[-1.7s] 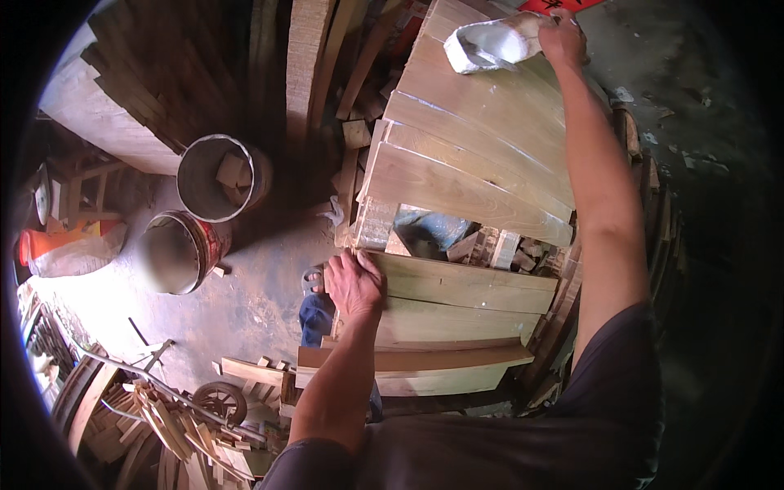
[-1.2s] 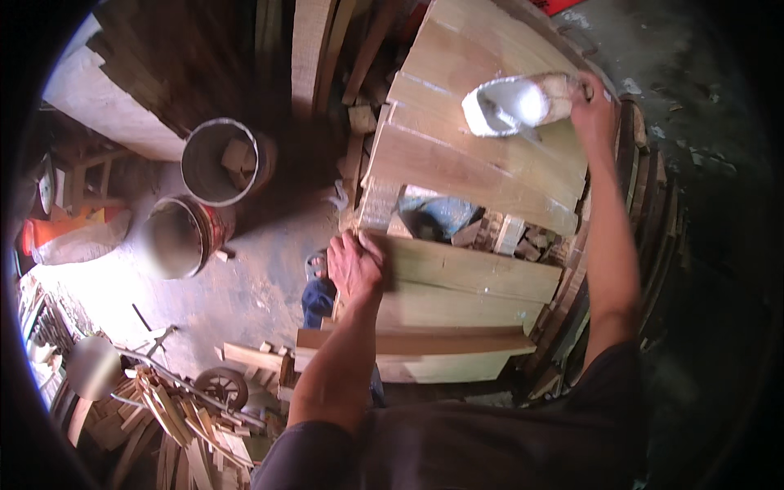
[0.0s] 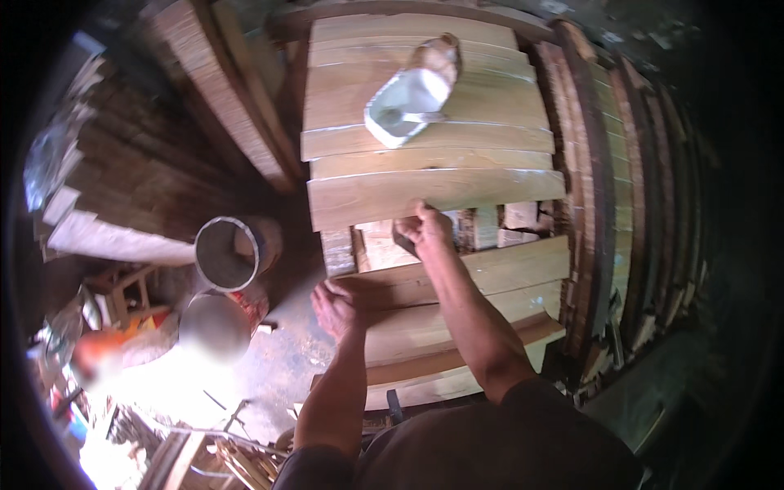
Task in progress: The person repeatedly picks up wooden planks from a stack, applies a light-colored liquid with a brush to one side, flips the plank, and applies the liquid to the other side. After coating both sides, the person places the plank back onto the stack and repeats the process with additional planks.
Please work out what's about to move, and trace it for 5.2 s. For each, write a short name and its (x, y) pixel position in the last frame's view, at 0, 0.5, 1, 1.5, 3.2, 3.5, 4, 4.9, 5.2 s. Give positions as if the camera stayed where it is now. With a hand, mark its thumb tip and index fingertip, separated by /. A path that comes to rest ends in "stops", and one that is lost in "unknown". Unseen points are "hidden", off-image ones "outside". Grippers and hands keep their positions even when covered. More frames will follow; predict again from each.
long pale wooden plank: (459, 277) (459, 277) (459, 277) (459, 277) (449, 288) (443, 274) (443, 270) (425, 248) (425, 248)
left hand: (331, 282)/(328, 285) (333, 276)/(329, 282) (326, 270)/(324, 268) (328, 366)/(312, 349) (330, 305)/(309, 288) (297, 294)/(282, 278) (312, 287)/(305, 277) (321, 289)/(292, 275) (279, 256)/(254, 238)
right hand: (419, 202)/(413, 205) (458, 268)/(462, 254) (465, 386)/(461, 364) (458, 385)/(456, 368) (562, 248)/(565, 241) (573, 232)/(580, 221) (553, 233)/(562, 225) (459, 130)/(456, 106) (432, 116)/(437, 105)

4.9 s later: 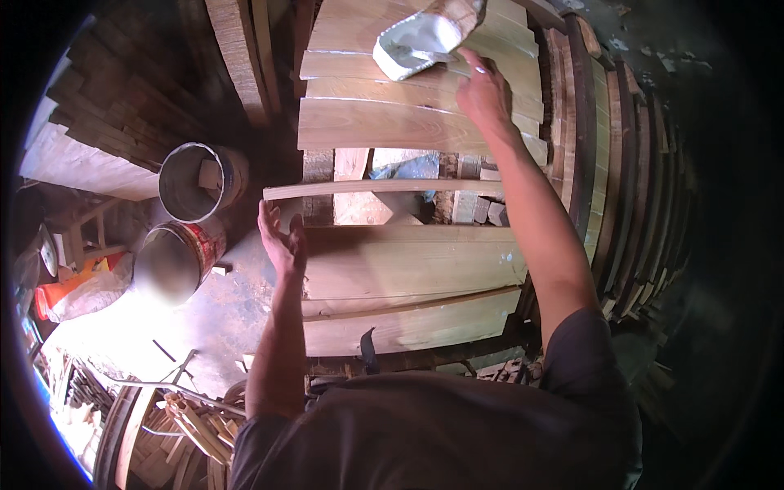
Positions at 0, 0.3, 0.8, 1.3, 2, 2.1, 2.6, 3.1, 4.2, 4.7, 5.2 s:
glue-covered white brush: (429, 55) (428, 55) (431, 53) (394, 61) (399, 73) (396, 71) (379, 137) (295, 188) (482, 232) (404, 299) (427, 337)
cut-open plastic glue jug: (425, 38) (425, 38) (422, 49) (403, 57) (391, 57) (392, 57) (385, 54) stops
long pale wooden plank: (402, 186) (402, 186) (402, 186) (402, 186) (402, 186) (402, 186) (402, 186) (409, 180) (409, 271) (350, 396) (333, 410)
left hand: (290, 218)/(261, 199) (255, 173)/(231, 150) (475, 10)/outside (458, 18)/(461, 9) (425, 0)/outside (427, 3)/outside (242, 179)/(234, 155) (289, 202)/(285, 183) (279, 323)/(276, 305) (227, 428)/(217, 407) (222, 429)/(215, 415)
right hand: (463, 77)/(465, 55) (441, 58)/(447, 50) (435, 56)/(438, 54) (398, 67)/(397, 61) (411, 64)/(408, 67) (424, 68)/(418, 73) (419, 134)/(417, 145) (313, 178)/(321, 176) (511, 242)/(507, 244) (444, 304)/(440, 305) (448, 346)/(451, 340)

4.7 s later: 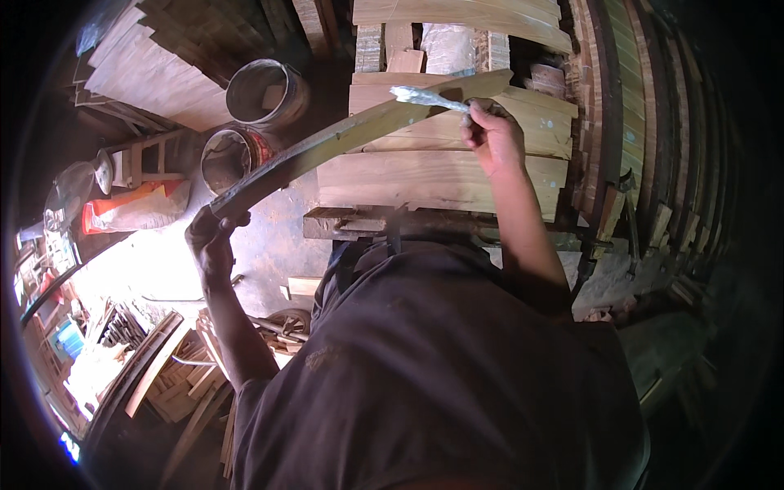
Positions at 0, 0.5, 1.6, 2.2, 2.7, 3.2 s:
glue-covered white brush: (436, 100) (457, 124) (470, 113) (470, 122) (515, 21) outside
long pale wooden plank: (365, 126) (344, 154) (328, 168) (389, 141) (376, 122) (370, 132)
left hand: (230, 216)/(231, 202) (226, 229)/(226, 218) (226, 225)/(228, 214) (234, 223)/(227, 210) (230, 213)/(229, 204) (238, 212)/(233, 201)
right hand: (474, 104)/(471, 107) (478, 128)/(482, 129) (494, 117)/(498, 117) (489, 121)/(492, 124) (526, 25)/(531, 26) outside

